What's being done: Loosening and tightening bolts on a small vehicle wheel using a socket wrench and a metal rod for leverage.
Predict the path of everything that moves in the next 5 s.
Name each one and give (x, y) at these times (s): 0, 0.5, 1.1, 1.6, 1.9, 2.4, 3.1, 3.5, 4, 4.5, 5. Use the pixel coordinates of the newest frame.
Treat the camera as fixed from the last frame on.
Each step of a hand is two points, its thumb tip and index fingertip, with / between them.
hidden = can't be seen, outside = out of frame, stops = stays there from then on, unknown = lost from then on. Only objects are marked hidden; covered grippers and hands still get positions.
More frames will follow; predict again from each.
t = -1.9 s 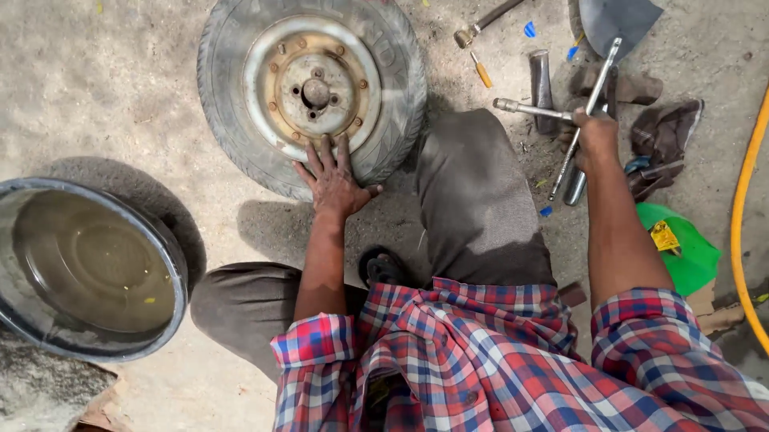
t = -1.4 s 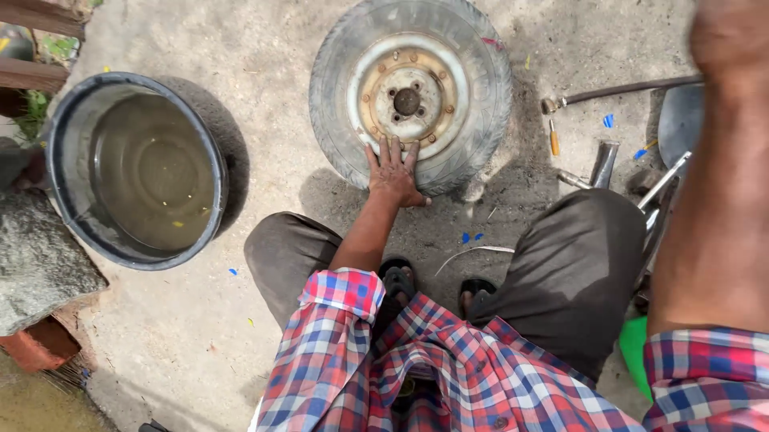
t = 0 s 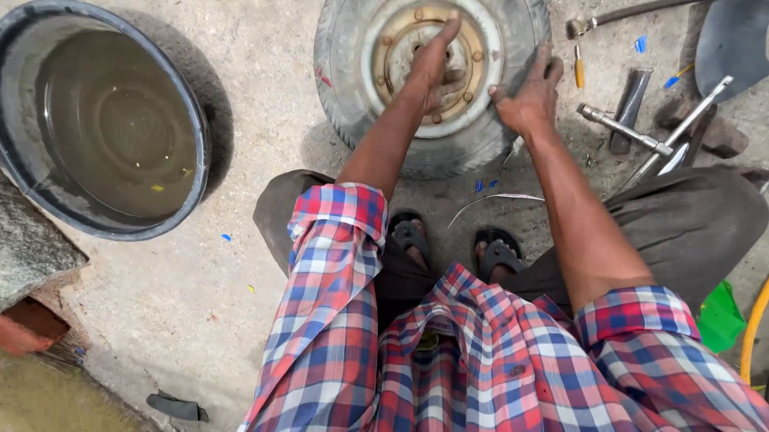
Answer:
brown air hose with metal chuck: (637, 10) (637, 10) (594, 47) (608, 57) (566, 90) (569, 167) (548, 118) stops
left hand: (452, 26)/(446, 43) (454, 43)/(444, 71) (445, 128)/(421, 112) (459, 126)/(431, 106) (460, 131)/(430, 100) (445, 140)/(428, 101) (454, 145)/(444, 105) (448, 131)/(451, 107) stops
right hand: (491, 90)/(553, 46) (499, 97)/(556, 61) (597, 78)/(593, 48) (608, 74)/(618, 65) (556, 149)/(518, 121) (458, 272)/(461, 276) (463, 114)/(466, 104) (462, 115)/(462, 106) stops

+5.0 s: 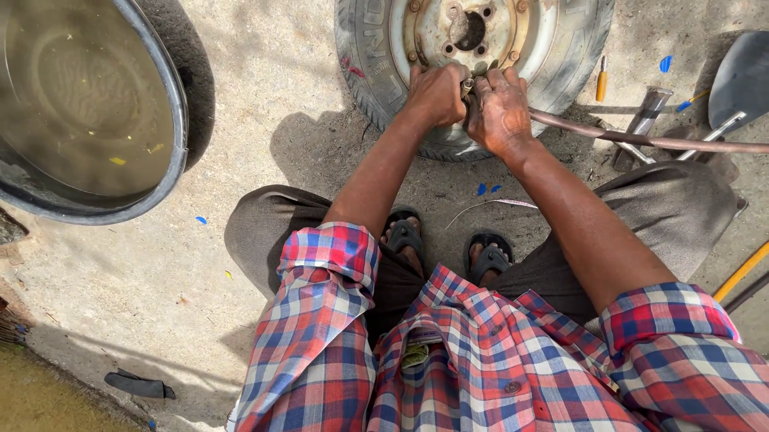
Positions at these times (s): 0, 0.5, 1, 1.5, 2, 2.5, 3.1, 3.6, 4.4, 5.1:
left hand: (456, 109)/(463, 85) (466, 86)/(461, 84) (473, 84)/(463, 81) (475, 84)/(462, 81) (474, 78)/(458, 71) (472, 80)/(458, 77) (477, 76)/(458, 71) (477, 74)/(457, 68) (474, 75)/(459, 70) (474, 71)/(458, 61)
right hand: (477, 103)/(475, 89) (478, 104)/(477, 84) (484, 105)/(479, 79) (478, 106)/(478, 84) (480, 107)/(477, 79) (481, 105)/(480, 78) (482, 105)/(481, 77) (484, 102)/(482, 78) (484, 100)/(482, 72) (484, 98)/(480, 70)

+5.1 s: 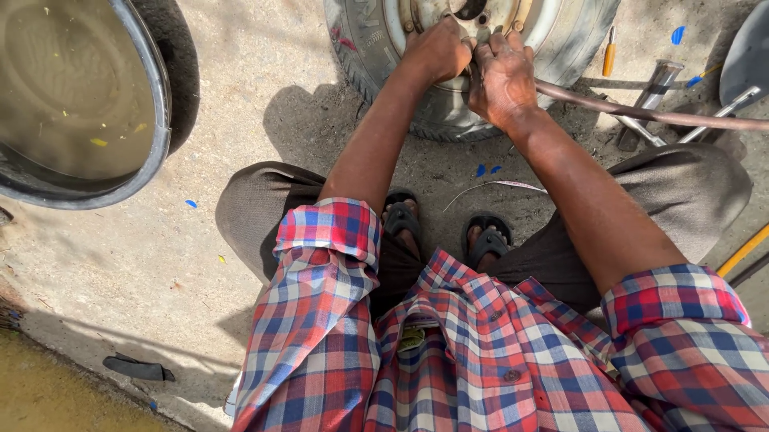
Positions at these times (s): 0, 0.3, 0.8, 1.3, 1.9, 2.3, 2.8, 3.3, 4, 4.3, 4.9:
chrome T-handle socket wrench: (687, 138) (687, 138) (687, 138) (687, 138) (687, 138) (687, 138) (687, 138) (668, 128) (621, 20) (492, 61) (473, 54)
brown air hose with metal chuck: (602, 106) (603, 102) (602, 105) (602, 103) (605, 105) (649, 97) (724, 84) (749, 61) outside stops
left hand: (469, 40)/(452, 31) (472, 43)/(457, 38) (472, 42)/(458, 42) (472, 41)/(459, 45) (474, 42)/(463, 50) (458, 60)/(445, 36) (460, 43)/(464, 36) (456, 26)/(457, 23) outside (365, 34)/outside (408, 98)/(396, 105)

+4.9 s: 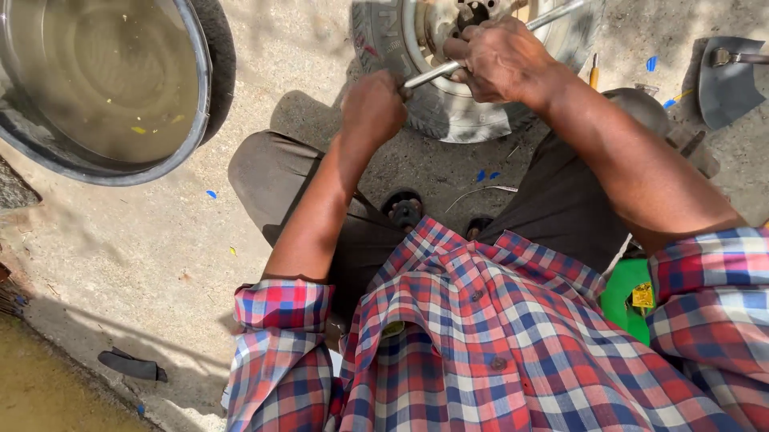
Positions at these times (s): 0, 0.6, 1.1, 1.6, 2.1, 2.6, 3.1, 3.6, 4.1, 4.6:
chrome T-handle socket wrench: (471, 58) (463, 95) (457, 97) (450, 111) (456, 119) (454, 83) (470, 90) (460, 82) (460, 75) (458, 70)
left hand: (413, 92)/(403, 99) (396, 63)/(393, 66) (371, 30)/(373, 40) outside/(382, 11) outside (446, 170)/(426, 124) (399, 122)/(405, 117) (395, 59)/(387, 74) (380, 14)/(378, 38) outside/(370, 23)
right hand: (471, 71)/(464, 55) (471, 112)/(484, 92) (500, 127)/(516, 122) (483, 154)/(497, 157) (400, 161)/(392, 170) (463, 67)/(458, 9) (478, 87)/(511, 59) (481, 87)/(517, 71) (483, 86)/(515, 88) (487, 74)/(519, 89)

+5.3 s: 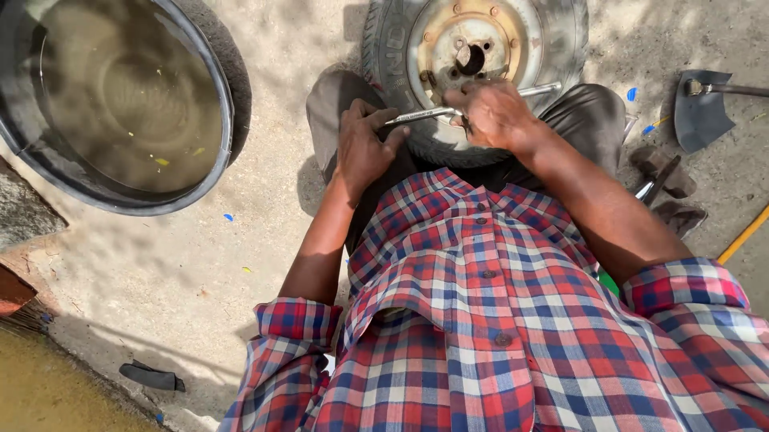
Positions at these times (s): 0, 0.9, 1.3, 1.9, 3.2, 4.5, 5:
chrome T-handle socket wrench: (464, 108) (461, 115) (467, 104) (463, 100) (463, 55) (446, 65) (450, 71)
left hand: (405, 118)/(396, 113) (404, 118)/(402, 101) (375, 99)/(345, 66) (374, 111)/(350, 86) (361, 110)/(345, 93) (406, 115)/(397, 108) (368, 70)/(379, 87)
right hand: (458, 115)/(468, 103) (478, 129)/(495, 80) (458, 124)/(467, 98) (476, 101)/(460, 78) (462, 66)/(461, 52) (451, 93)/(427, 67) (490, 50)/(506, 17)

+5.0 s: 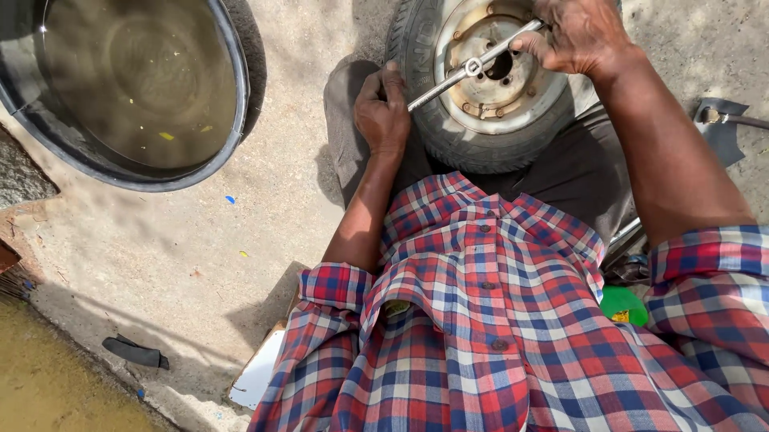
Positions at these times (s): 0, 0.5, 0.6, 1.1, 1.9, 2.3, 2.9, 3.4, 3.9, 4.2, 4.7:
chrome T-handle socket wrench: (472, 67) (455, 67) (456, 86) (469, 74) (456, 72) (470, 79) (464, 69) (457, 85) (463, 67) (481, 66) (468, 60)
right hand: (515, 48)/(534, 15) (491, 111)/(507, 117) (486, 122)/(503, 115) (448, 115)/(444, 143) (471, 67)/outside (487, 50)/(489, 2) (492, 51)/(498, 8) (477, 64)/outside (479, 59)/(486, 36) (460, 45)/(503, 11) (461, 67)/(471, 16)

